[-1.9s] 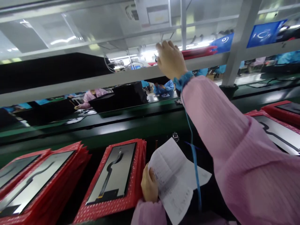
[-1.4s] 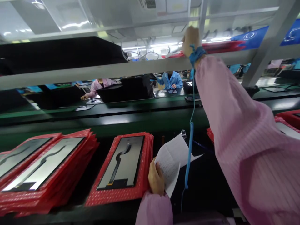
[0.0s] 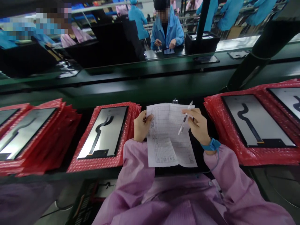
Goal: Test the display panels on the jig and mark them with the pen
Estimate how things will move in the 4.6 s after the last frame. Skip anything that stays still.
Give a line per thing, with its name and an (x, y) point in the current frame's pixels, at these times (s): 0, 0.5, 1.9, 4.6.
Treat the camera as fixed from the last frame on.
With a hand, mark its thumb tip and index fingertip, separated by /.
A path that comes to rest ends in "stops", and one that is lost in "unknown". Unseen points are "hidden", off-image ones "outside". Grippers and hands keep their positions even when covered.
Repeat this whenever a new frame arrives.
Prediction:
white paper report form: (170, 136) (169, 139) (185, 136) (181, 137)
white and clear pen: (186, 117) (186, 108) (175, 141) (178, 131)
left hand: (152, 115)/(151, 113) (159, 121)/(158, 113) (160, 126)/(164, 119) unknown
right hand: (187, 116)/(180, 112) (188, 113)/(183, 106) (169, 140)/(169, 138) (167, 132)/(170, 129)

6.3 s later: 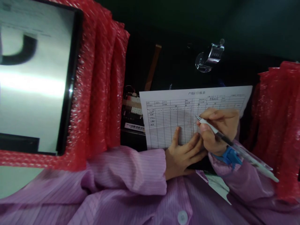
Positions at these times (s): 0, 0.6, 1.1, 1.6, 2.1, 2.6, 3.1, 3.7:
white paper report form: (193, 119) (193, 119) (193, 119) (193, 119) (193, 119) (193, 119) (193, 119) (205, 122)
white and clear pen: hidden (230, 124) (231, 119) (219, 130) (221, 137) (223, 139) (222, 138) (218, 148)
left hand: (196, 170)/(207, 150) (196, 166)/(207, 151) (192, 177)/(203, 171) (196, 173)/(203, 147) (190, 169)/(203, 148) (191, 169)/(204, 149) (191, 168)/(203, 149) (192, 166)/(199, 153)

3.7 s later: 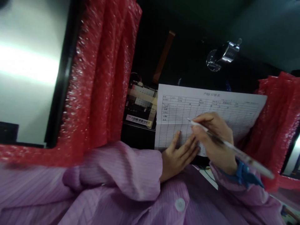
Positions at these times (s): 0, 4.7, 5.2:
left hand: (191, 162)/(198, 149) (182, 151)/(191, 141) (182, 151)/(190, 141)

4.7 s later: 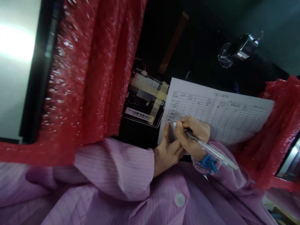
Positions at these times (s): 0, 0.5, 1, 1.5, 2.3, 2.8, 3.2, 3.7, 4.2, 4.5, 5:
white and clear pen: hidden hidden (240, 141) (237, 135) (236, 135) (233, 139) stops

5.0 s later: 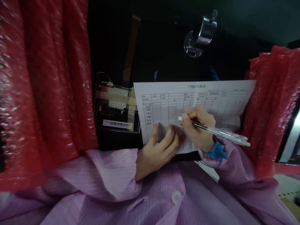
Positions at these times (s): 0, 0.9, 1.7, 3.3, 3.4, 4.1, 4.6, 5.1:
white paper report form: (192, 116) (192, 116) (192, 116) (181, 150) (169, 153) (208, 182) (196, 118) (190, 117)
white and clear pen: (212, 130) hidden (216, 137) (196, 201) (196, 213) outside (218, 104) (209, 103)
taped circuit board test jig with ribbon cable: (117, 107) (117, 107) (117, 107) (117, 107) (117, 107) (117, 107) (117, 107) (126, 105)

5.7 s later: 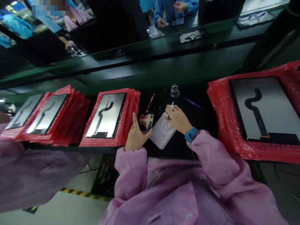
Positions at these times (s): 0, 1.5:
white paper report form: (163, 130) (153, 132)
white and clear pen: (171, 111) (159, 147)
left hand: (150, 130)/(133, 114) (154, 137)/(139, 128)
right hand: (169, 117)/(167, 115) (161, 154)/(150, 150)

